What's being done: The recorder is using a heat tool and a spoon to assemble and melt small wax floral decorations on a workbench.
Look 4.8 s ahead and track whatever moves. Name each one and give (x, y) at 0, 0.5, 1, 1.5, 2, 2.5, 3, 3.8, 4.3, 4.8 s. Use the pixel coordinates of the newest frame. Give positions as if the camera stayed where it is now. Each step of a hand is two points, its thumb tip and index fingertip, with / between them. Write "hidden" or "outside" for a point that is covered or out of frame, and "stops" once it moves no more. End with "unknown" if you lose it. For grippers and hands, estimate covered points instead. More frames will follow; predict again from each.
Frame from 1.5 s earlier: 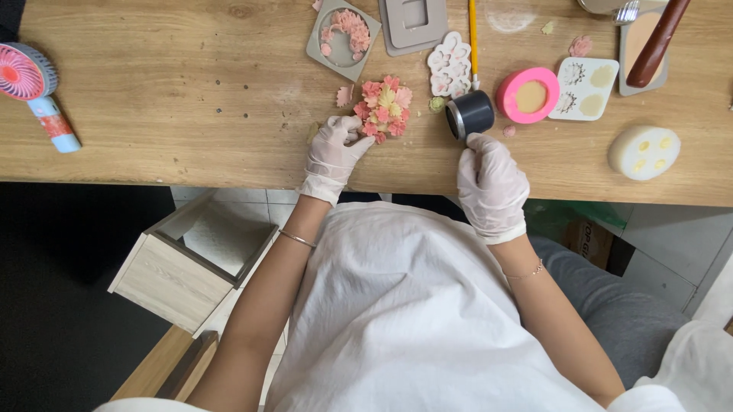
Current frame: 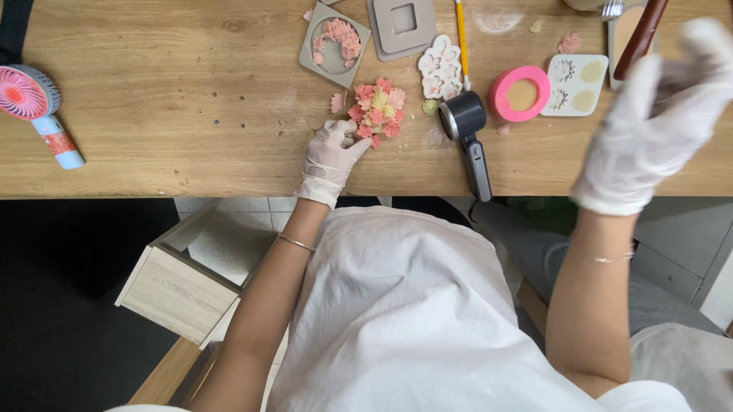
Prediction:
small metal spoon: hidden hidden hidden hidden (553, 54) (447, 147) (442, 151) (433, 155) (425, 155) (417, 140)
right hand: (642, 69)/(655, 52) (685, 42)/outside outside outside (670, 71)/(628, 70) (502, 146)/(482, 145) (494, 150)/(477, 149) (486, 152)/(470, 152) (478, 150)/(462, 151) (470, 134)/(453, 134)

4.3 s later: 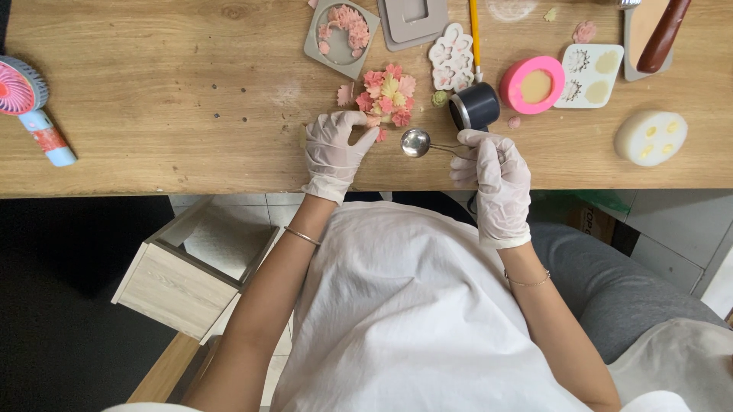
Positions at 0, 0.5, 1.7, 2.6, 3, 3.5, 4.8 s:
small metal spoon: (431, 145) (422, 130) (388, 127) (393, 127) (615, 8) hidden hidden
left hand: (377, 131)/(364, 120) (376, 130)/(363, 121) (363, 126)/(353, 117) (360, 122)/(350, 113) (360, 119)/(349, 112) (365, 118)/(354, 111) (377, 130)/(363, 108)
right hand: (486, 141)/(469, 141) (479, 123)/(460, 124) (437, 97)/(421, 112) (445, 94)/(429, 110) (722, 58)/(664, 64) (705, 47)/outside (386, 134)/(382, 119)

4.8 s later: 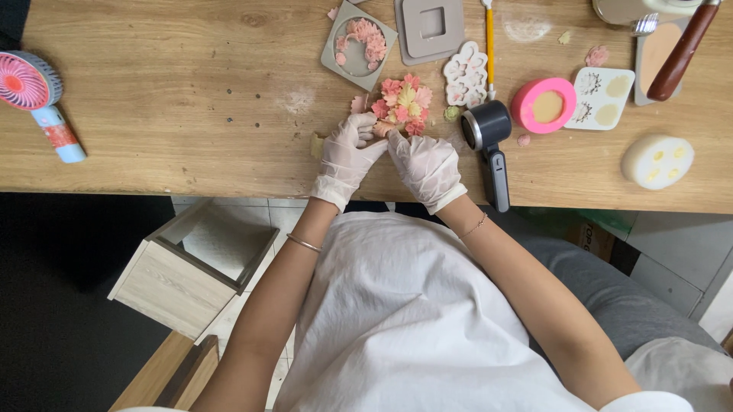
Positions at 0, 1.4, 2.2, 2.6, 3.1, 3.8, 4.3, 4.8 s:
black handheld heat tool: (489, 141) (489, 141) (489, 141) (489, 141) (489, 141) (489, 141) (488, 148) (496, 157)
right hand: (394, 146)/(391, 132) (426, 129)/(427, 95) (429, 101)/(405, 85) (425, 100)/(404, 86) (424, 99)/(403, 84) (456, 82)/(450, 60) (473, 170)/(498, 164) (482, 174)/(498, 159)

